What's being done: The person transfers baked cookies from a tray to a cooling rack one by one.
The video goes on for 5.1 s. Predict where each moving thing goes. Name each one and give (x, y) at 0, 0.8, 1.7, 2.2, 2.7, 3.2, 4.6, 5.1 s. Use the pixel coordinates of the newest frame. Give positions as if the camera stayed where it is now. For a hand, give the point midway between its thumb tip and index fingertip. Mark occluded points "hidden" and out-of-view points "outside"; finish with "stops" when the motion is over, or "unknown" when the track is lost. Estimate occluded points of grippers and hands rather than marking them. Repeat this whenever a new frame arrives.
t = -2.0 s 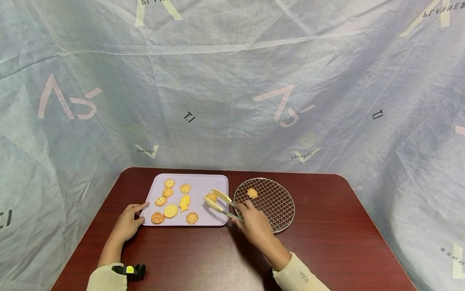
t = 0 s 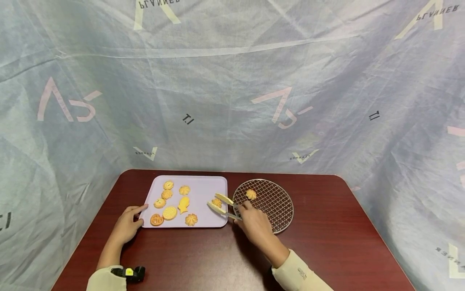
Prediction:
metal tongs with yellow tips: (231, 210) (231, 209) (231, 209) (231, 209) (230, 208) (230, 210) (252, 212) (260, 215)
flower-shaped swirl cookie: (217, 204) (217, 203) (217, 203) (217, 202) (217, 202) (215, 204) (235, 202) (245, 206)
right hand: (236, 214) (236, 214) (236, 212) (235, 213) (235, 213) (234, 214) (256, 216) (266, 220)

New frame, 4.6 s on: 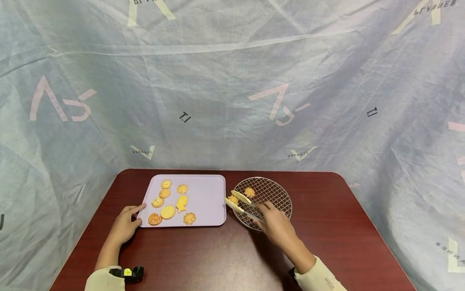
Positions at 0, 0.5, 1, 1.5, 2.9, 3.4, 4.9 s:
metal tongs with yellow tips: (250, 210) (258, 213) (259, 213) (247, 213) (214, 220) (212, 219) (212, 214)
flower-shaped swirl cookie: (233, 200) (243, 204) stops
flower-shaped swirl cookie: (190, 218) (190, 218) (190, 218) (190, 218) (190, 218) (190, 218) (196, 210)
right hand: (255, 214) (265, 218) (266, 218) (255, 218) (222, 223) (220, 222) (220, 217)

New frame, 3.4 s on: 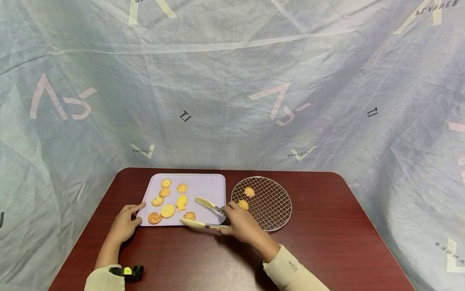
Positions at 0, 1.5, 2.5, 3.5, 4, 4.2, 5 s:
metal tongs with yellow tips: (212, 218) (212, 214) (222, 214) (223, 214) (227, 212) (232, 212) (243, 211)
flower-shaped swirl cookie: (190, 217) (196, 209) (204, 208) (208, 207) (211, 204) (216, 204) (227, 202)
right hand: (220, 221) (220, 217) (229, 218) (230, 218) (234, 216) (239, 217) (249, 215)

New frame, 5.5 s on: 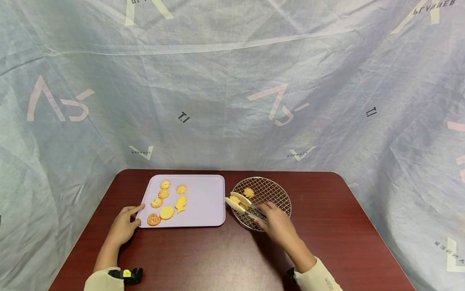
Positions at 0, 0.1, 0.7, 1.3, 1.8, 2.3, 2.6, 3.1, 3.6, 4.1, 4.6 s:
metal tongs with yellow tips: (249, 210) (251, 210) (264, 212) (271, 212) (271, 214) (273, 213) (269, 212) (259, 213) (245, 212) (229, 210) (217, 211)
flower-shaped swirl cookie: (234, 200) (236, 200) (248, 201) (256, 201) stops
right hand: (256, 215) (258, 214) (271, 216) (278, 217) (280, 219) (281, 218) (277, 217) (267, 219) (254, 216) (238, 215) (224, 217)

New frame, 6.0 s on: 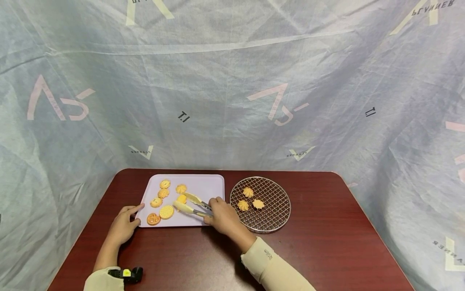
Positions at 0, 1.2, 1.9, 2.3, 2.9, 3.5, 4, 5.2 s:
metal tongs with yellow tips: (198, 209) (201, 207) (212, 205) (218, 205) (227, 204) (240, 200) (246, 198) (275, 200)
yellow fish-shaped cookie: (181, 202) (182, 202) (192, 200) (199, 199) (207, 197) (220, 193) (228, 190) (257, 190)
right hand: (207, 215) (209, 212) (219, 211) (226, 210) (234, 210) (247, 207) (254, 206) (282, 206)

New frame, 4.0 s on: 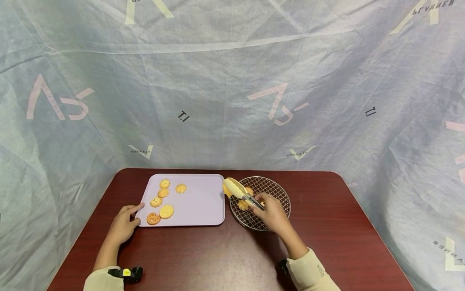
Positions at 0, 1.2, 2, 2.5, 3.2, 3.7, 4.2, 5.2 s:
metal tongs with yellow tips: (246, 197) (274, 199) (276, 199) (278, 197) (273, 197) (265, 196) (257, 198) (241, 201)
yellow fish-shaped cookie: (228, 189) (257, 190) (260, 190) stops
right hand: (254, 205) (282, 206) (284, 206) (286, 205) (281, 204) (274, 203) (266, 204) (250, 207)

